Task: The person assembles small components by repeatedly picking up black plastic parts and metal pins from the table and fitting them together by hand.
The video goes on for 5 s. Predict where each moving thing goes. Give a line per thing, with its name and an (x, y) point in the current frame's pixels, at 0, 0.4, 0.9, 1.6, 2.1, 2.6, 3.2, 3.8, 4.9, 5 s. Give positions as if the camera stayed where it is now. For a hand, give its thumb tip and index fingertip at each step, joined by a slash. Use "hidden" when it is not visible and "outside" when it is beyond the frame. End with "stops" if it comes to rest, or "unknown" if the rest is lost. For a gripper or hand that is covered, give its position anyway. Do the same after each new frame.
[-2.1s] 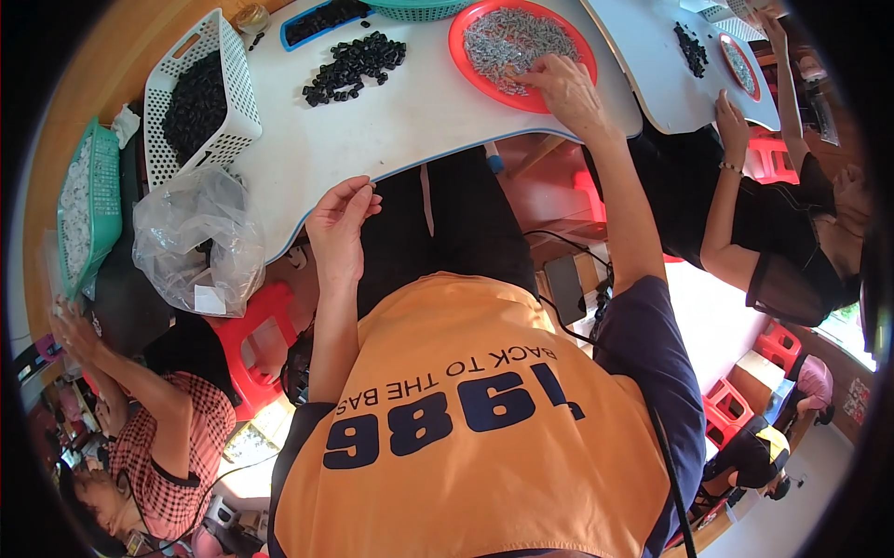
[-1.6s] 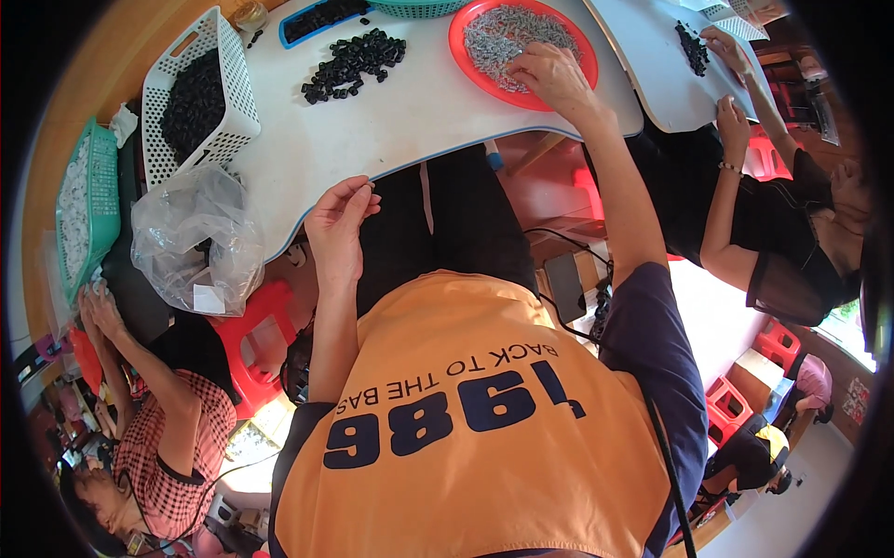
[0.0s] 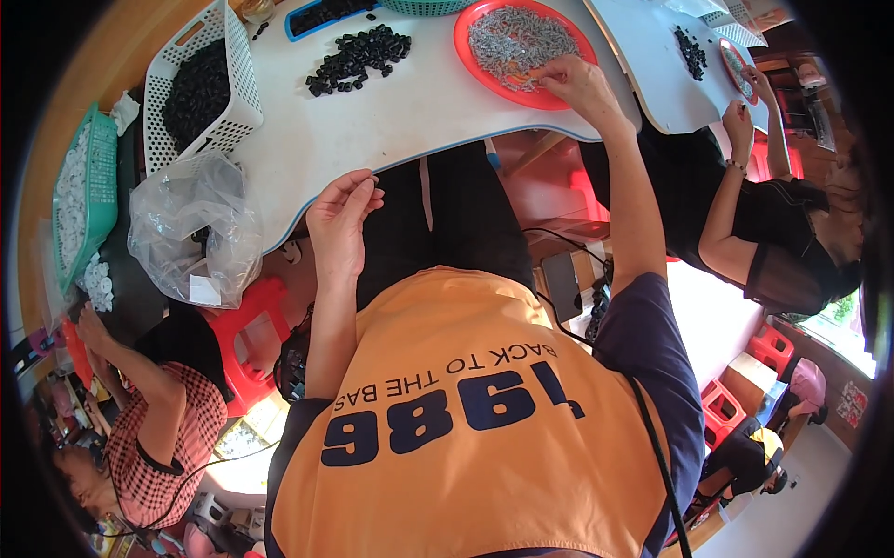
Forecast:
small black plastic part: (376, 180) (376, 179) (376, 181) (395, 162) (386, 180) (387, 195) (381, 206) (370, 203) (341, 188) (341, 189)
small metal pin: hidden hidden hidden (435, 139) (395, 173) (393, 192) (387, 205) (373, 203) hidden hidden
small black plastic part: hidden hidden hidden hidden hidden hidden hidden (409, 64) (350, 181) (352, 184)
left hand: (366, 184)/(368, 172) (366, 186)/(367, 173) (367, 187)/(368, 174) (377, 170)/(388, 150) (387, 191)/(368, 155) (383, 209)/(377, 189) (376, 216)/(366, 191) (364, 214)/(355, 188) (338, 203)/(327, 185) (342, 205)/(331, 187)
right hand: (545, 82)/(545, 74) (544, 84)/(540, 75) (550, 90)/(549, 85) (438, 130)/(425, 123) (406, 181)/(389, 133) (403, 198)/(383, 162) (380, 181)/(363, 163) (410, 68)/(409, 57) (362, 187)/(345, 174) (360, 187)/(346, 176)

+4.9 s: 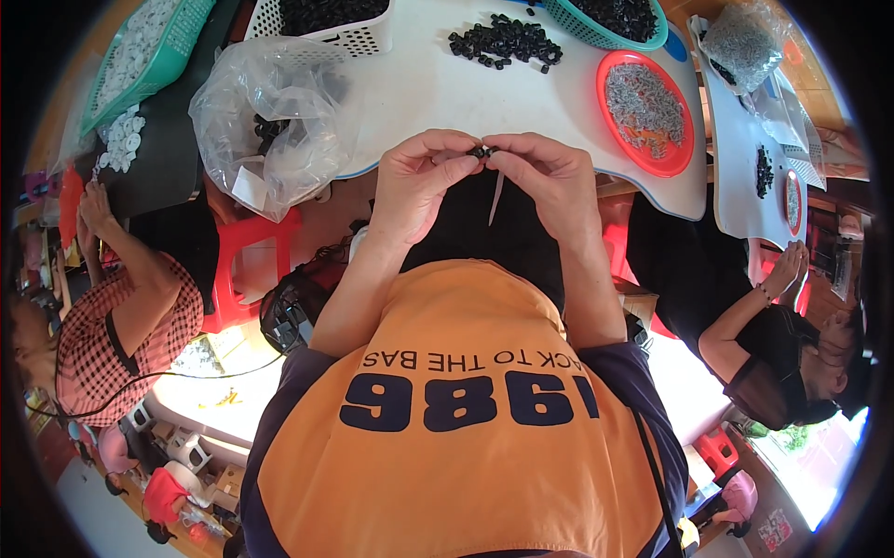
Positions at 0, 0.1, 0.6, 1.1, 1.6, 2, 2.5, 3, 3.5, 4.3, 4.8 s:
small black plastic part: (476, 152) (475, 153) (480, 153) (477, 174) (481, 180) (480, 174) (478, 179) (476, 197) (479, 191) (482, 193) hidden
small black plastic part: (487, 151) (486, 153) (486, 157) (481, 176) (483, 183) (482, 176) (480, 180) (478, 198) (481, 192) (483, 194) hidden
left hand: (466, 165)/(465, 142) (467, 168)/(466, 146) (462, 160)/(467, 143) (463, 175)/(481, 142) (465, 179)/(483, 160) (460, 177)/(477, 166) (461, 181)/(473, 176) (460, 203)/(480, 192) (460, 198)/(478, 187) (468, 186)/(482, 183) outside
right hand: (497, 161)/(485, 141) (494, 161)/(483, 144) (492, 170)/(490, 150) (477, 190)/(471, 159) (473, 198)/(462, 173) (477, 191)/(476, 160) (478, 196)/(473, 162) (472, 218)/(465, 183) (474, 212)/(469, 174) (474, 206)/(468, 177) (514, 192)/(509, 162)

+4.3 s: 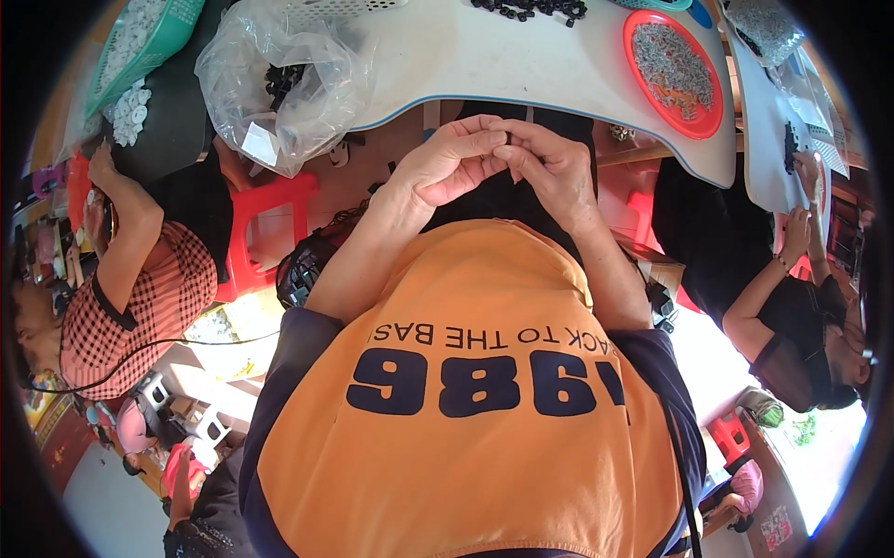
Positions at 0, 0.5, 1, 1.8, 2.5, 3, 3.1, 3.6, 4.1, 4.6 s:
small black plastic part: hidden hidden hidden (519, 85) (510, 89) (516, 91) (526, 91) (604, 76) (662, 72) (665, 93)
left hand: (493, 130)/(507, 129) outside (561, 26)/(552, 23) (523, 87)/(520, 79) (511, 95)/(508, 83) (518, 97)/(515, 83) (528, 96)/(527, 83) (684, 101)/(694, 96) (669, 82)/(669, 75) (661, 94)/(671, 87)
right hand: (500, 151)/(492, 122) (541, 139)/(535, 110) (608, 162)/(604, 140) (679, 112)/(679, 105) (673, 112)/(674, 105) (685, 115)/(687, 108) (688, 115)/(690, 109) (690, 110)/(690, 107) (694, 110)/(694, 110) (696, 116)/(693, 107)

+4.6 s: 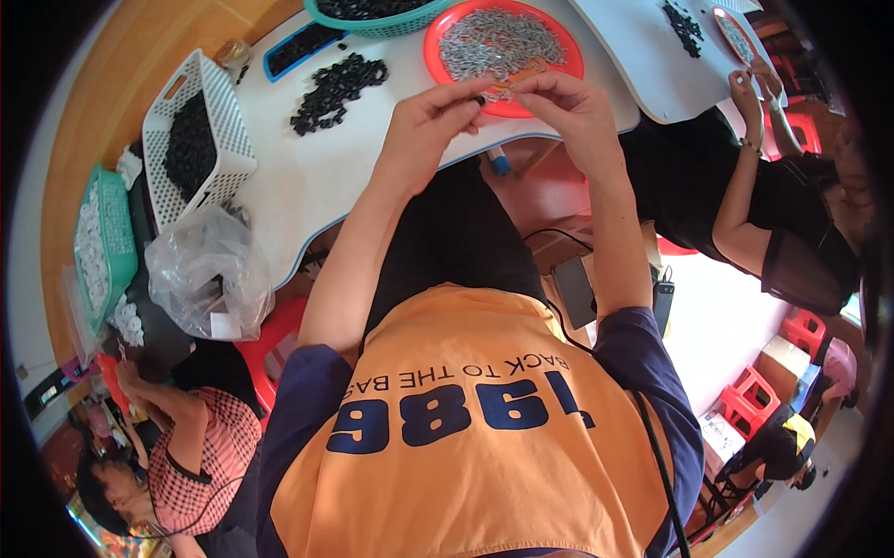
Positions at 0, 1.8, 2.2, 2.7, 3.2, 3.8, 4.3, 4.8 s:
small black plastic part: (479, 100) (361, 231) (320, 247) (313, 243) (314, 211) (334, 216) (326, 216) (346, 226)
small metal pin: (506, 89) (364, 232) hidden hidden hidden hidden hidden hidden
small black plastic part: hidden hidden hidden (326, 124) (338, 189) (340, 213) (335, 215) (350, 227)
left hand: (474, 107)/(483, 89) (354, 237)/(354, 223) (315, 257)/(310, 245) (309, 255)/(305, 242) (307, 226)/(305, 208) (322, 230)/(320, 213) (321, 230)/(316, 208) (332, 233)/(340, 199)
right hand: (521, 99)/(515, 91) (371, 186)/(363, 181) (331, 122)/(326, 115) (319, 135)/(317, 124) (341, 193)/(327, 175) (347, 218)/(337, 204) (347, 223)/(340, 210) (349, 246)/(334, 223)

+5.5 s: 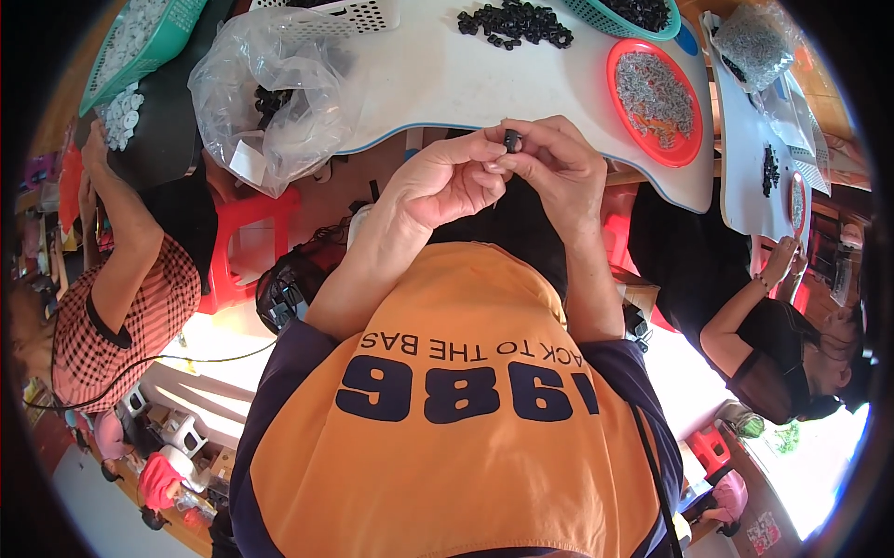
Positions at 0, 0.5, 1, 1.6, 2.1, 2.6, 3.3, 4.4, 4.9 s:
small black plastic part: hidden hidden hidden hidden hidden (478, 57) (472, 87) (467, 82) (540, 109)
left hand: (491, 145)/(504, 139) (491, 149)/(497, 148) (481, 152)/(493, 148) (405, 7)/(420, 4) (488, 40)/(489, 31) (479, 63)/(483, 54) (473, 94)/(473, 84) (466, 88)/(466, 78) (528, 117)/(533, 101)
right hand: (500, 160)/(505, 124) (497, 167)/(502, 132) (490, 168)/(493, 137) (514, 169)/(524, 121) (574, 186)/(577, 161) (654, 163)/(655, 154) (653, 134)/(655, 125) (654, 139)/(654, 134) (645, 132)/(644, 122)

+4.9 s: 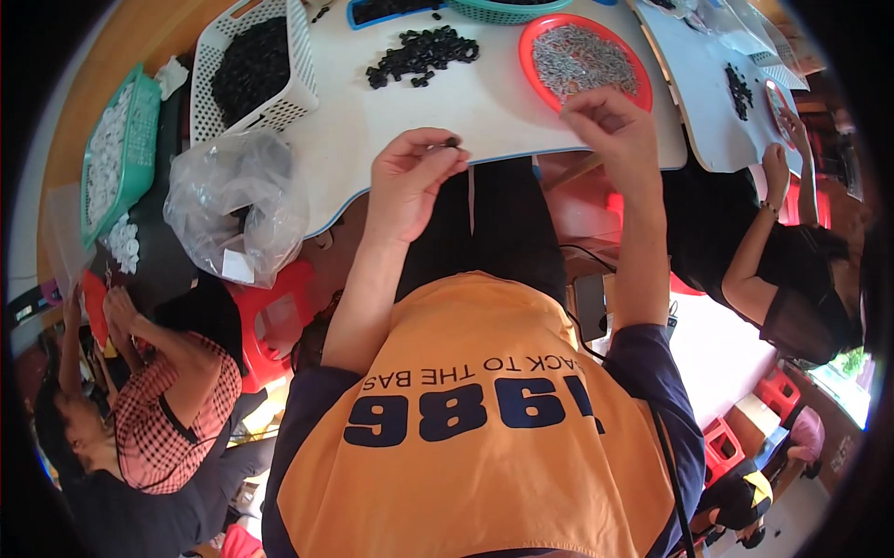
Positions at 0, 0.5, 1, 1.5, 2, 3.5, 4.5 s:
small black plastic part: (453, 142) (445, 168) (449, 175) (435, 189) (404, 177) (406, 176) (418, 192)
small metal pin: (563, 109) (472, 166) (451, 181) (437, 190) hidden hidden hidden
small black plastic part: hidden hidden hidden hidden hidden (414, 174) (421, 194)
left hand: (443, 155)/(443, 137) (427, 168)/(436, 152) (428, 183)/(434, 168) (418, 188)/(428, 184) (391, 180)/(398, 180) (391, 187)/(392, 172) (403, 193)/(409, 186)
right hand: (566, 117)/(563, 107) (481, 169)/(476, 136) (464, 190)/(453, 149) (439, 159)/(427, 145) (422, 69)/(402, 63) (422, 177)/(416, 166) (415, 207)/(399, 186)

